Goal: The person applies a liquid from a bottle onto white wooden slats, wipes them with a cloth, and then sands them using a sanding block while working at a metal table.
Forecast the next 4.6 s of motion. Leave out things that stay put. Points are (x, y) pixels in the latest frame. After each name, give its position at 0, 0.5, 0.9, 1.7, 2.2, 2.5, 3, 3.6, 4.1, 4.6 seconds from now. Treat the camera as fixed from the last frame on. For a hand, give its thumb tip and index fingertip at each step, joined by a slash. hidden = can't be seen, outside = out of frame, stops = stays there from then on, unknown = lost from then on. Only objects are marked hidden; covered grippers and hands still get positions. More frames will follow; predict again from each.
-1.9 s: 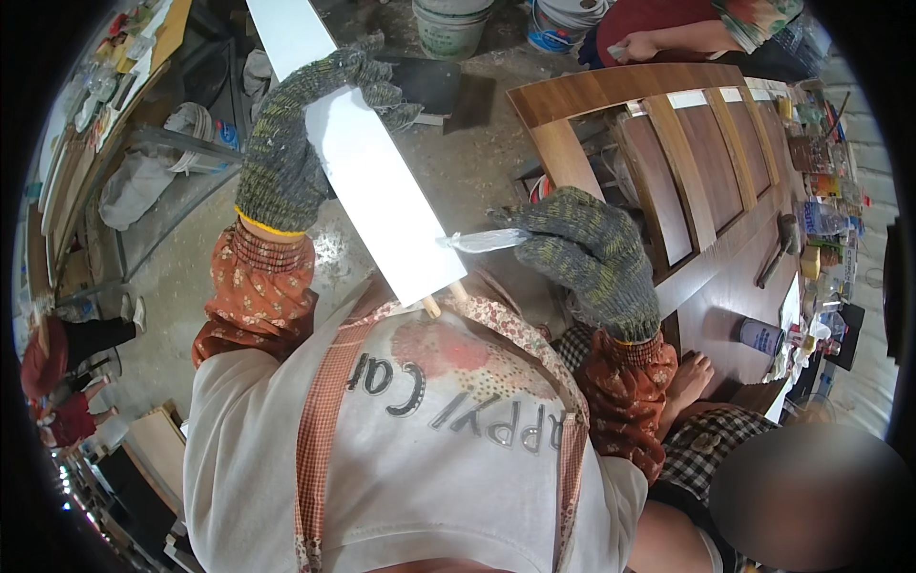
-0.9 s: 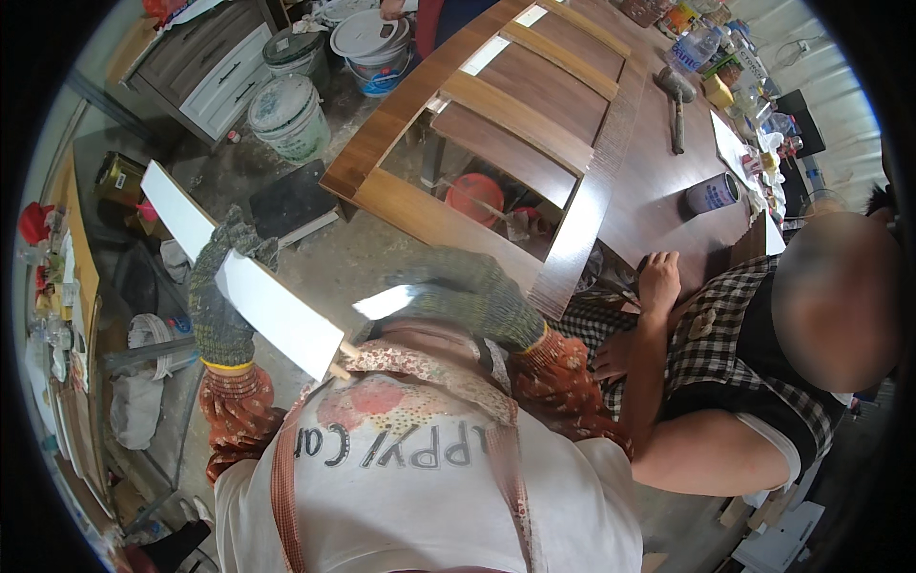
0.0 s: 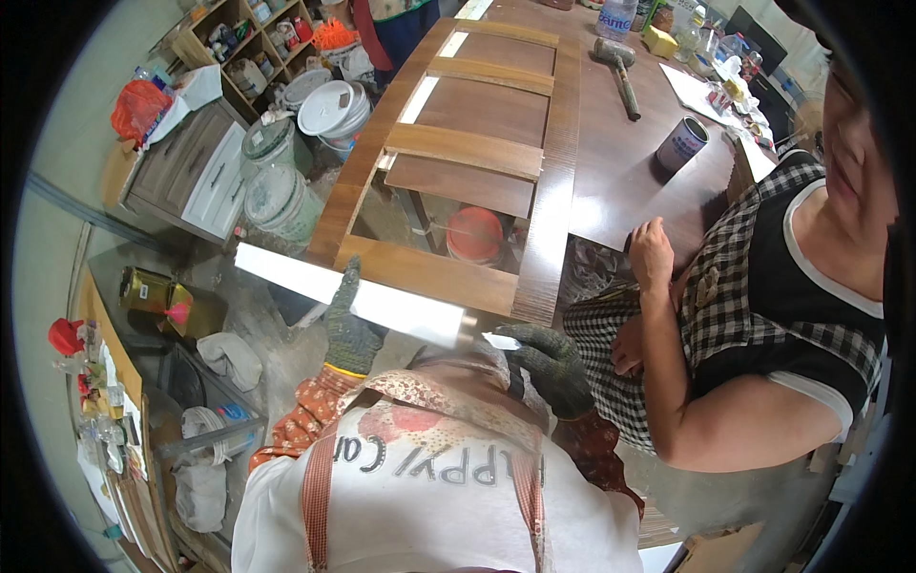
white wooden slat with dowels: (348, 294) (325, 255) (291, 191) (296, 156) (355, 254) (355, 279) (296, 266) (326, 264) (318, 272) (275, 308)
small metal putty blade: (501, 341) (576, 370) (567, 376) (573, 366) (600, 349) (578, 266) (569, 269) (575, 270) (568, 253) (329, 225)
brown wooden ladder-like frame: (465, 150) (472, 123) (476, 77) (477, 59) (476, 129) (475, 141) (462, 144) (467, 145) (464, 146) (422, 160)
left hand: (350, 275)/(364, 258) (334, 249)/(347, 218) (271, 165)/(295, 133) (252, 139)/(251, 96) (359, 241)/(374, 219) (356, 258)/(370, 240) (310, 253)/(311, 246) (330, 244)/(330, 240) (323, 256)/(323, 245) (281, 305)/(289, 289)
right hand: (519, 356)/(505, 337) (573, 378)/(563, 353) (690, 352)/(687, 320) (572, 375)/(563, 357) (596, 350)/(581, 330) (570, 278)/(567, 258) (578, 281)/(561, 266) (584, 283)/(570, 263) (569, 285)/(559, 265) (335, 265)/(321, 258)

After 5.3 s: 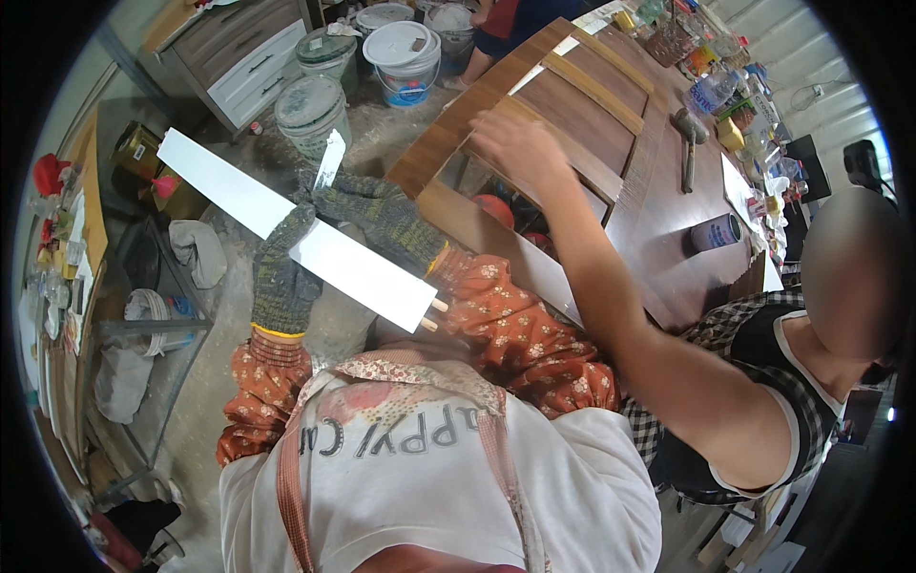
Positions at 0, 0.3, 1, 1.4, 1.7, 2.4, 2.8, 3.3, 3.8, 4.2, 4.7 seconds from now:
white wooden slat with dowels: (291, 229) (276, 237) (210, 304) (214, 298) (215, 312) (208, 307) (207, 292) (243, 251) (294, 214) (291, 210) (276, 227)
small metal putty blade: (329, 162) (293, 172) (196, 254) (200, 244) (204, 258) (195, 256) (198, 240) (255, 183) (338, 152) (337, 152) (327, 150)
brown wooden ladder-like frame: (565, 150) (565, 150) (578, 124) (689, 91) (702, 60) (557, 164) (564, 167) (558, 163) (709, 186) stops
left hand: (307, 244)/(307, 217) (280, 220)/(288, 204) (203, 287)/(211, 271) (207, 283)/(217, 265) (207, 296)/(216, 277) (199, 287)/(208, 269) (203, 274)/(211, 255) (249, 250)/(256, 225) (300, 230)/(313, 208) (296, 228)/(309, 203) (295, 251)/(295, 214)
right hand: (316, 195)/(293, 182) (404, 222)/(412, 165) (506, 237)/(513, 172) (659, 195)/(650, 142) (671, 281)/(670, 258) (499, 273)/(496, 217) (494, 279)/(493, 230) (446, 250)/(439, 196) (349, 207)/(344, 178) (339, 201)/(325, 182) (316, 191)/(312, 181)

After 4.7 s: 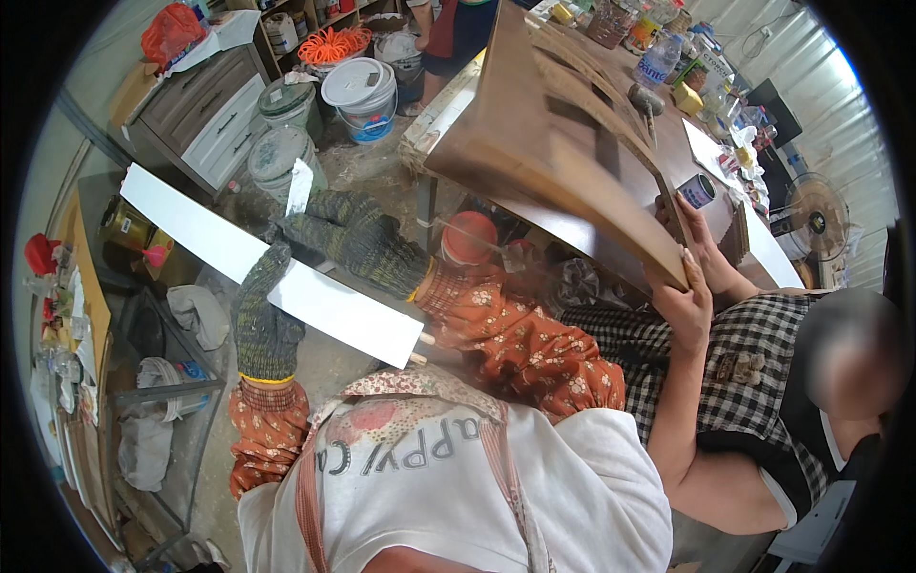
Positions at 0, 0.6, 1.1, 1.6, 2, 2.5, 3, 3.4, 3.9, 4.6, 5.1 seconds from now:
white wooden slat with dowels: (265, 268) (249, 275) (254, 289) (257, 269) (248, 269) (253, 260) (244, 259) (244, 263) (251, 255) (246, 268) (236, 283)
small metal putty blade: (299, 189) (354, 149) (379, 195) (427, 210) (420, 261) (614, 200) (548, 194) (416, 284) (402, 298) (390, 303) (377, 312)
left hand: (286, 288)/(281, 253) (256, 274)/(251, 253) (246, 271)/(254, 251) (279, 260)/(273, 232) (268, 282)/(248, 252) (244, 254)/(256, 232) (230, 266)/(237, 231) (218, 267)/(240, 224) (267, 264)/(244, 227) (254, 274)/(235, 238) (219, 297)/(224, 255)
right hand: (296, 228)/(291, 220) (359, 187)/(344, 179) (388, 230)/(379, 216) (451, 256)/(433, 233) (446, 286)/(434, 269) (613, 240)/(613, 217) (560, 217)/(551, 208) (462, 293)/(429, 283) (455, 304)/(418, 295) (445, 301)/(413, 289) (426, 307)/(398, 300)

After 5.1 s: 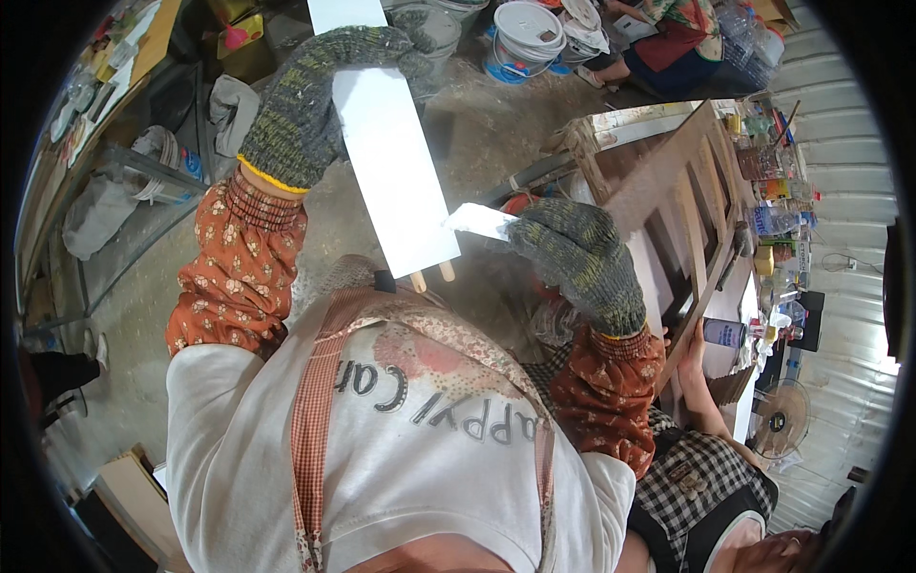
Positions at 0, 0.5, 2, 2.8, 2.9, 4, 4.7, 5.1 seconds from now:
white wooden slat with dowels: (368, 80) (356, 79) (330, 78) (317, 77) (316, 78) (308, 84) (275, 78) (278, 67)
small metal putty blade: (484, 222) (483, 213) (441, 214) (431, 216) (433, 221) (444, 202) (446, 269) (484, 71)
left hand: (343, 76)/(377, 47) (307, 55)/(365, 42) (321, 78)/(353, 42) (298, 75)/(339, 38) (300, 76)/(339, 38) (300, 89)/(317, 49) (279, 76)/(300, 37) (278, 71)/(285, 39)
right hand: (534, 254)/(517, 227) (533, 254)/(517, 226) (467, 258)/(456, 223) (466, 263)/(451, 219) (467, 261)/(453, 218) (487, 242)/(476, 206) (484, 259)/(454, 224) (458, 113)/(434, 112)

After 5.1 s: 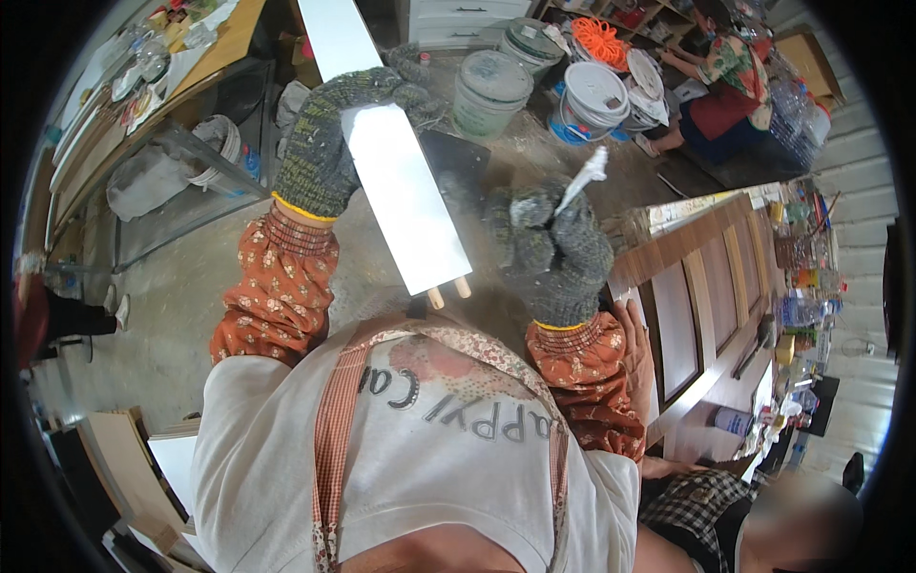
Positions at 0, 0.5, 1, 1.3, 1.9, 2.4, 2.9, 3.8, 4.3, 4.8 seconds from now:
white wooden slat with dowels: (372, 115) (269, 108) (176, 102) (153, 150) (73, 373) (56, 343) (44, 315) (41, 255) (35, 247) hidden
small metal putty blade: (581, 180) (449, 144) (390, 49) (289, 40) (174, 89) (229, 23) hidden hidden hidden hidden
left hand: (373, 121)/(380, 85) (289, 109)/(304, 85) (228, 171)/(228, 150) (212, 200)/(213, 189) (130, 309)/(119, 314) (74, 306)/(65, 308) (57, 284)/(52, 287) (59, 238)/(51, 235) (52, 232)/(46, 226) (51, 237)/(44, 234)
right hand: (554, 219)/(529, 208) (464, 155)/(426, 146) (394, 70)/(391, 71) (302, 45)/(292, 58) (193, 83)/(186, 85) (230, 20)/(239, 7) (196, 44)/(206, 18) (223, 35)/(236, 1) (212, 43)/(220, 20) (132, 90)/(126, 75)

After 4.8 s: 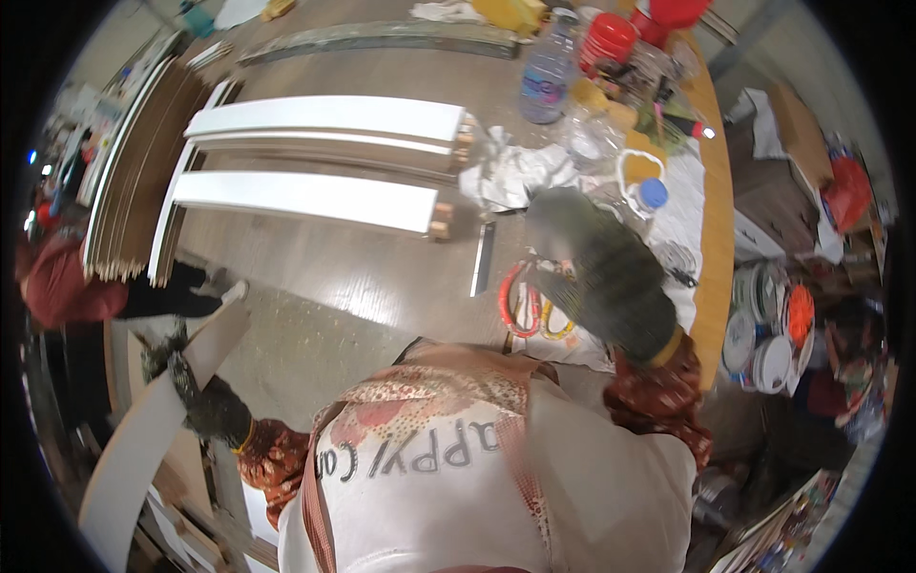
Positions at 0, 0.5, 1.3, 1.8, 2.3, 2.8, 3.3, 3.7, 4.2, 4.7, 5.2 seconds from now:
white wooden slat with dowels: (150, 423) (171, 436) (176, 419) (176, 402) (149, 365) (244, 229) (339, 232) (240, 254) (262, 186) (227, 188) (246, 171)
white wiping cloth: (515, 175) (565, 105) (255, 300) (309, 260) (347, 238) (421, 123) (574, 31) (462, 85) stops
left hand: (195, 368)/(174, 361) (174, 425)/(155, 397) (178, 404)/(152, 389) (147, 404)/(131, 368) (198, 372)/(189, 341) (306, 396)/(303, 364) (268, 337)/(259, 301) (227, 241)/(213, 211) (141, 262)/(115, 259) (196, 248)/(163, 206) (196, 253)/(162, 214)
right hand: (551, 268)/(549, 205) (547, 169)/(564, 111) (266, 305)/(215, 301) (329, 240)/(271, 231) (356, 212)/(347, 173) (449, 139)/(474, 97) (583, 63)/(634, 20) (373, 199)/(342, 131) (405, 192)/(358, 125) (227, 203)/(185, 167) (514, 50)/(532, 8)

